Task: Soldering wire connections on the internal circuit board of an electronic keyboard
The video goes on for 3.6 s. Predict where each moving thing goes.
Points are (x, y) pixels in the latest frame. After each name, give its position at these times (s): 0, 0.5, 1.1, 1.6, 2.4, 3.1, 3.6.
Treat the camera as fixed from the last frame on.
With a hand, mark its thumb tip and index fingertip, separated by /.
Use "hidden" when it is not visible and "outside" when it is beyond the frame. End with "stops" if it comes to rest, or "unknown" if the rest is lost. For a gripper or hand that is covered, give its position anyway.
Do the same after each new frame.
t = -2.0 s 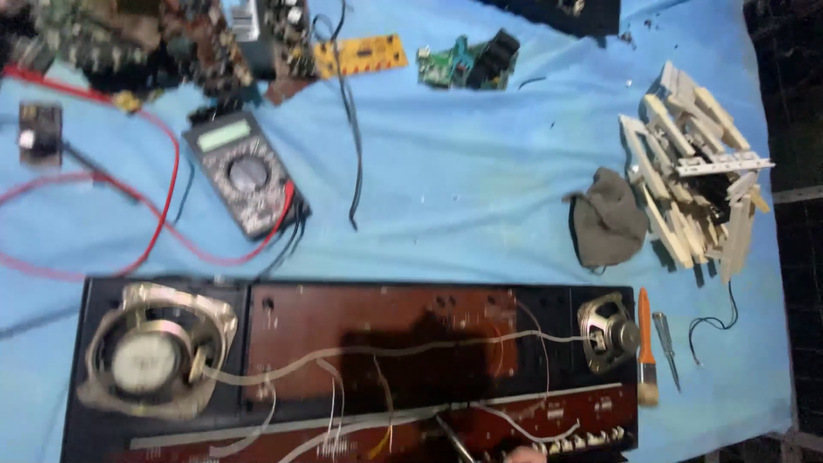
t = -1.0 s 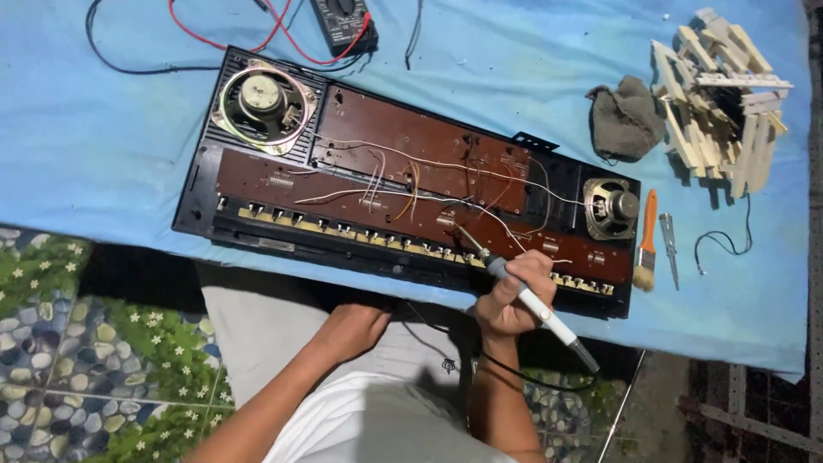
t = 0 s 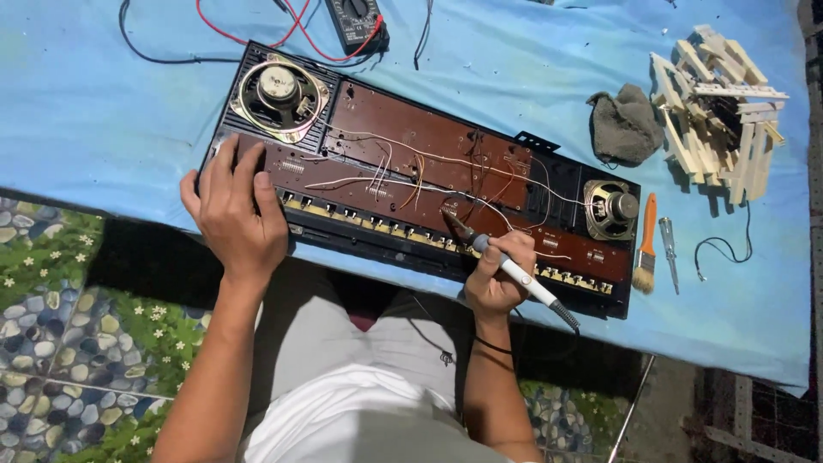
white and gray soldering iron: (507, 264) (509, 264) (516, 271) (553, 214) (536, 210) (528, 208) (518, 203)
right hand: (493, 245)/(490, 240) (497, 246)/(492, 240) (506, 254)/(502, 247) (539, 198)/(545, 187) (525, 193)/(523, 187) (516, 190)/(515, 183) (502, 188)/(505, 180)

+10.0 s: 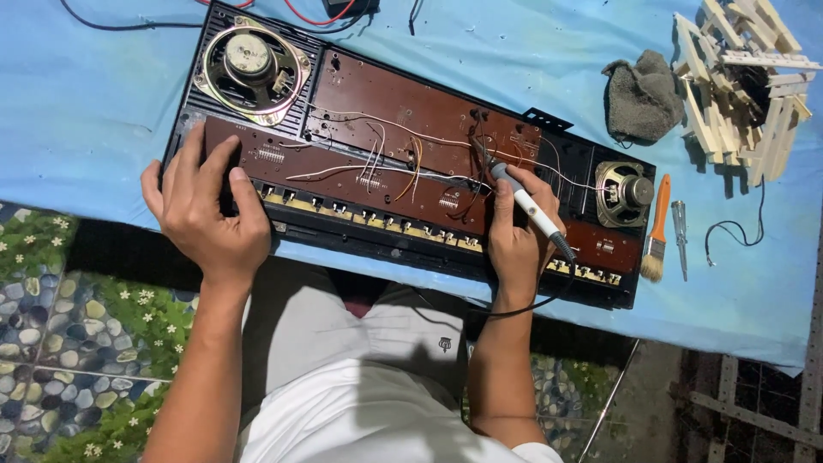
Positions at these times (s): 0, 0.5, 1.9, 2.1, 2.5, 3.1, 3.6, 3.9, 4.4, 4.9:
white and gray soldering iron: (521, 195) (522, 195) (514, 309) (506, 303) (505, 303) (506, 301) (511, 301) (512, 298) (515, 290) (527, 269)
right hand: (500, 182)/(508, 170) (501, 182)/(510, 170) (492, 284)/(502, 277) (485, 283)/(493, 274) (483, 284)/(492, 275) (485, 280)/(493, 272) (490, 278)/(496, 269) (491, 275)/(498, 265) (487, 272)/(494, 264) (511, 249)/(507, 248)

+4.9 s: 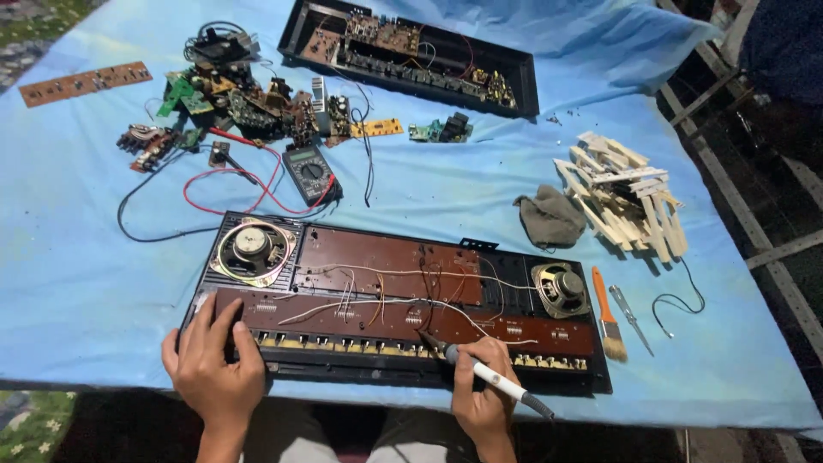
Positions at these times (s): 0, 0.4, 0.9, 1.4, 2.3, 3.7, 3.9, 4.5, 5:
white and gray soldering iron: (481, 369) (477, 359) (482, 388) (486, 369) (490, 330) (463, 294) stops
left hand: (239, 331)/(237, 307) (234, 332)/(234, 308) (228, 323)/(226, 300) (228, 314)/(227, 292) (225, 320)/(224, 298) (224, 321)/(223, 298) (223, 322)/(222, 299) (218, 320)/(217, 297) (217, 317)/(216, 296)
right hand: (462, 355)/(460, 355) (450, 344)/(467, 338) (464, 355)/(467, 361) (470, 349)/(473, 353) (472, 312)/(480, 309) (450, 287)/(452, 277) (447, 287)/(450, 277) stops

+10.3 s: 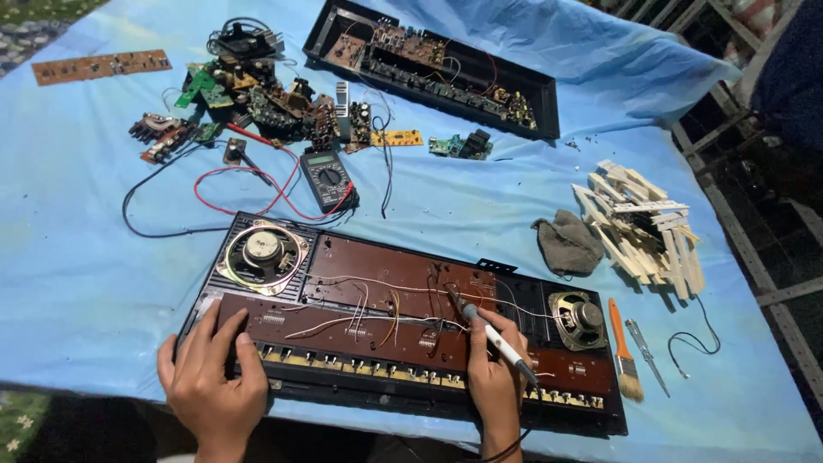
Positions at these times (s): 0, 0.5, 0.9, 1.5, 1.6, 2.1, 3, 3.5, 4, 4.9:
white and gray soldering iron: (489, 329) (492, 331) (496, 335) (505, 345) (507, 346) (514, 346) (518, 335) (530, 347) (547, 422) (557, 435)
left hand: (242, 343)/(243, 318) (245, 344)/(246, 319) (247, 352)/(246, 327) (272, 355)/(247, 320) (277, 345)/(259, 318) (382, 308)/(373, 292) (377, 345)/(379, 314) (330, 339)/(306, 308) (330, 338)/(320, 314) (328, 344)/(329, 328)
right hand: (474, 322)/(475, 314) (477, 323)/(478, 314) (477, 327)/(480, 319) (486, 339)/(489, 329) (488, 340)/(491, 330) (497, 332)/(499, 327) (499, 326)/(501, 321) (514, 342)/(518, 331) (525, 418)/(530, 402) (534, 425)/(540, 416)

